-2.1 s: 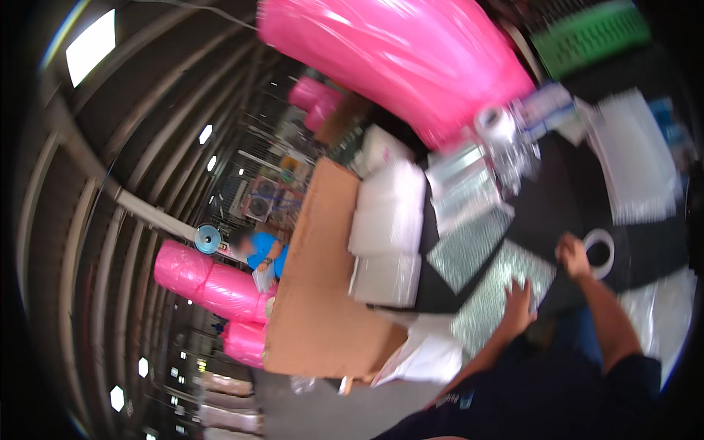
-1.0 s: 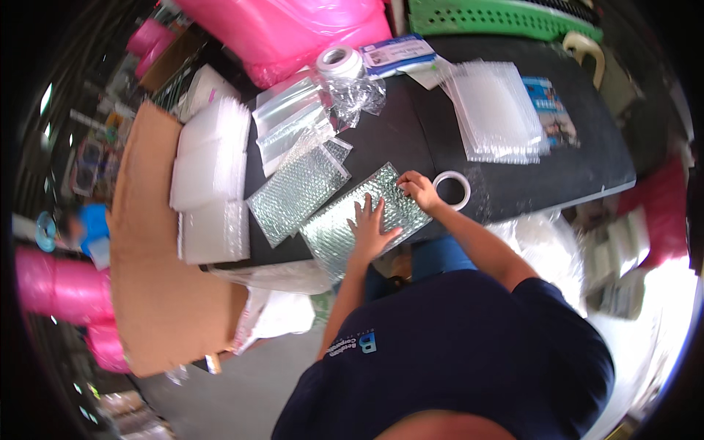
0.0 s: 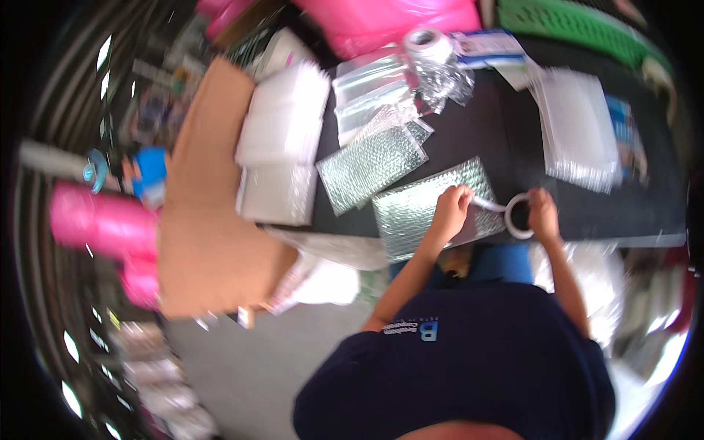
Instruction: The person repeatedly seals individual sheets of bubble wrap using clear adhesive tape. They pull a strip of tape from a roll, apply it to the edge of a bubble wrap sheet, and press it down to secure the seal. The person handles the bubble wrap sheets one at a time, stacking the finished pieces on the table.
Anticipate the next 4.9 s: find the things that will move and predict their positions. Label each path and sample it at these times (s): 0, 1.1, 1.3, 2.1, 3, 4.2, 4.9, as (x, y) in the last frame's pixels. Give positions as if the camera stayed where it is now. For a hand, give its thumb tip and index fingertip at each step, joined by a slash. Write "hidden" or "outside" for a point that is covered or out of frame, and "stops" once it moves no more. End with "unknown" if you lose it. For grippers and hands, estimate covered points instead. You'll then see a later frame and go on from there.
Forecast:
left hand: (469, 196)/(469, 193) (463, 151)/(466, 139) (464, 143)/(466, 137) (462, 151)/(463, 138) (459, 144)/(457, 138) (498, 202)/(481, 186) (493, 216)/(483, 182)
right hand: (534, 204)/(531, 195) (502, 259)/(501, 247) (503, 256)/(503, 246) (506, 251)/(511, 250) (504, 245)/(511, 257) (504, 260)/(507, 238) (519, 240)/(514, 231)

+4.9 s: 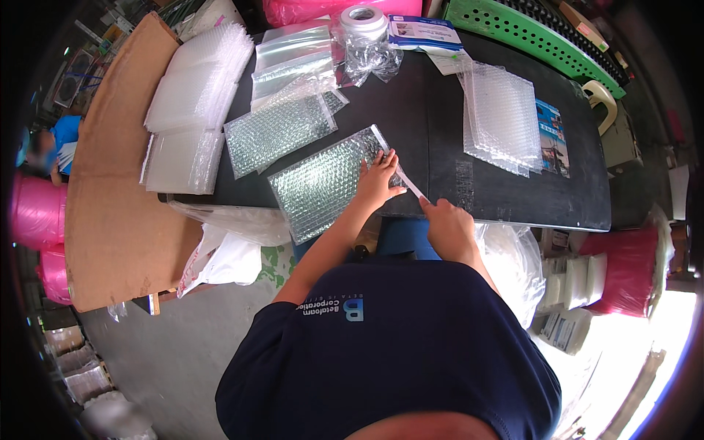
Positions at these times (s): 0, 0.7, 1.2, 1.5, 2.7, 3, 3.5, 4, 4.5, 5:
clear bubble wrap sheet: (330, 183) (331, 185) (327, 177) (326, 179) (268, 117) (284, 125) stops
clear bubble wrap sheet: (503, 117) (503, 117) (503, 117) (503, 117) (503, 117) (503, 117) (503, 117) (498, 114) (470, 128) (411, 100)
left hand: (403, 191)/(394, 157) (404, 180)/(392, 154) (397, 163)/(378, 140) (398, 165)/(378, 141) (295, 120)/(295, 90) (405, 171)/(399, 150) (397, 174)/(396, 171) (394, 141)/(379, 137) (417, 145)/(415, 144) (361, 123)/(354, 131)
right hand: (434, 212)/(428, 204) (430, 227)/(427, 228) (403, 172)/(404, 164) (404, 170)/(405, 169) (419, 147)/(405, 145) (411, 152)/(404, 147) (463, 135)/(489, 114) (466, 139)/(469, 132) (489, 154)/(482, 155) (478, 118)/(479, 135)

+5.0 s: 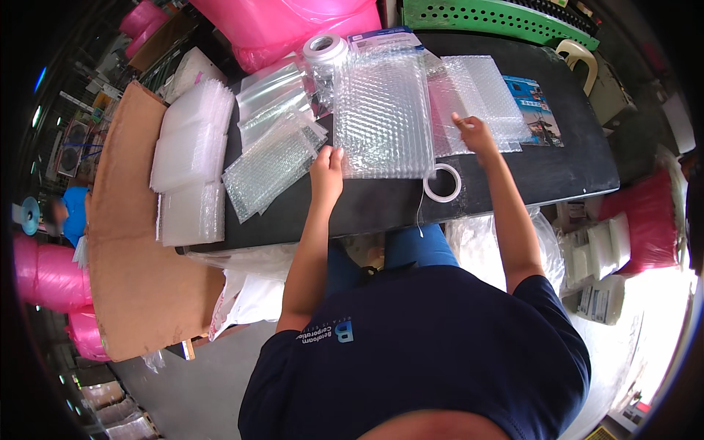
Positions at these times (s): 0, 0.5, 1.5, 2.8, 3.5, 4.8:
white tape roll: (441, 183) (441, 183) (460, 191) hidden hidden hidden
clear bubble wrap sheet: (382, 115) (362, 130) (342, 210) stops
clear bubble wrap sheet: hidden (406, 120) (461, 103) stops
left hand: (340, 150)/(336, 159) (333, 177)/(336, 180) (383, 208)/(386, 214) (368, 166)/(370, 164) (368, 155)/(367, 138) (372, 158)/(369, 150)
right hand: (451, 115)/(458, 131) (454, 133)/(440, 143) (475, 180)/(457, 167) (419, 249)/(414, 233) (418, 245)/(414, 230) (420, 243)/(416, 229)

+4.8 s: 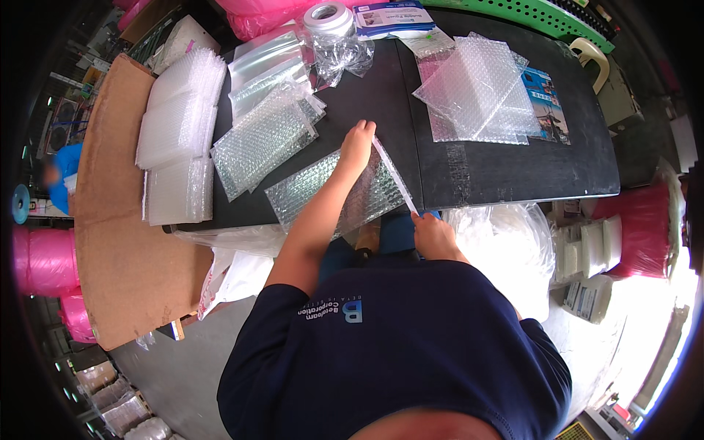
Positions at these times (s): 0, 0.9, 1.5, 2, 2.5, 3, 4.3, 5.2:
clear bubble wrap sheet: (339, 192) (340, 203) (334, 203) (338, 208) (293, 143) (285, 142) hidden hidden
stack of bubble wrap sheets: (266, 144) (266, 144) (266, 144) (266, 144) (266, 144) (285, 146) (345, 174) (303, 135)
left hand: (372, 135)/(370, 127) (394, 172)/(384, 170) (396, 176)/(384, 166) (346, 211)/(308, 180) (283, 137)/(275, 120) (272, 140)/(256, 123) (199, 180)/(192, 184) (232, 203)/(228, 191)
right hand: (418, 229)/(414, 214) (431, 165)/(425, 158) (412, 172)/(413, 169) (417, 181)/(405, 165) (421, 179)/(405, 161) (414, 179)/(403, 161) (347, 163)/(340, 160) (340, 163)/(334, 139)

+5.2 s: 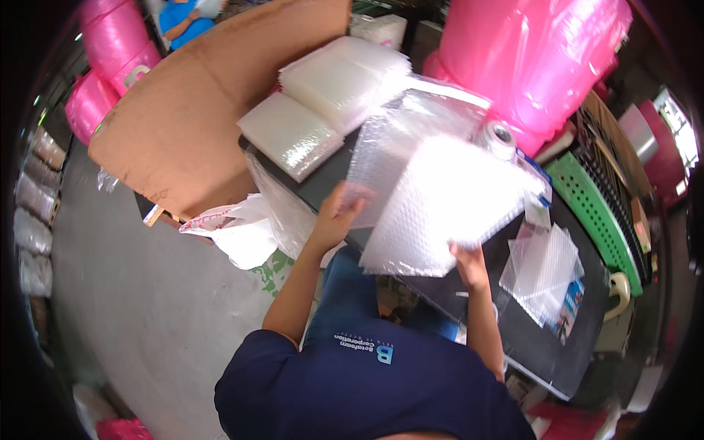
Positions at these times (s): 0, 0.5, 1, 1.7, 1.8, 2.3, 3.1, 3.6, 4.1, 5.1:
stack of bubble wrap sheets: (442, 207) (450, 201) (436, 231) (428, 182) (442, 194) (335, 162) (278, 127) (411, 179) (317, 132) (269, 125)
left hand: (361, 200)/(363, 187) (413, 233)/(405, 198) (404, 249)/(398, 229) (419, 217)/(413, 201) (414, 231)/(411, 209) (332, 205)/(305, 195) (255, 129)/(259, 134) (390, 216)/(401, 208) (313, 166)/(299, 155) (259, 126)/(254, 133)
right hand: (448, 249)/(455, 229) (454, 240)/(479, 215) (432, 258)/(444, 244) (464, 238)/(498, 224) (488, 241)/(498, 225) (442, 229)/(443, 210) (511, 289)/(518, 284) (397, 257)/(414, 230) (435, 251)/(442, 232) (515, 289)/(536, 283)

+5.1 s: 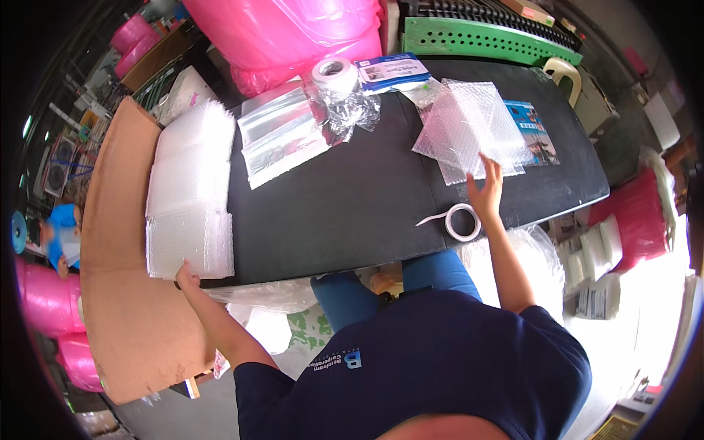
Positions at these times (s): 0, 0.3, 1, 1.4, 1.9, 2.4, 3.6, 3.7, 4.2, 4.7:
clear bubble wrap sheet: (456, 126) (460, 125) (450, 100) (382, 161) (336, 214) (358, 233) (363, 231) stops
left hand: (183, 254)/(185, 262) (196, 249)/(178, 258) (349, 208)/(306, 182) (349, 214)/(326, 193) (319, 211)/(302, 202) (354, 213)/(339, 206) (354, 170)/(349, 152) stops
right hand: (470, 176)/(482, 153) (471, 158)/(492, 147) (472, 144)/(472, 138) (400, 199)/(402, 181) (429, 205)/(420, 181) (471, 208)/(467, 201) (428, 212)/(425, 208) stops

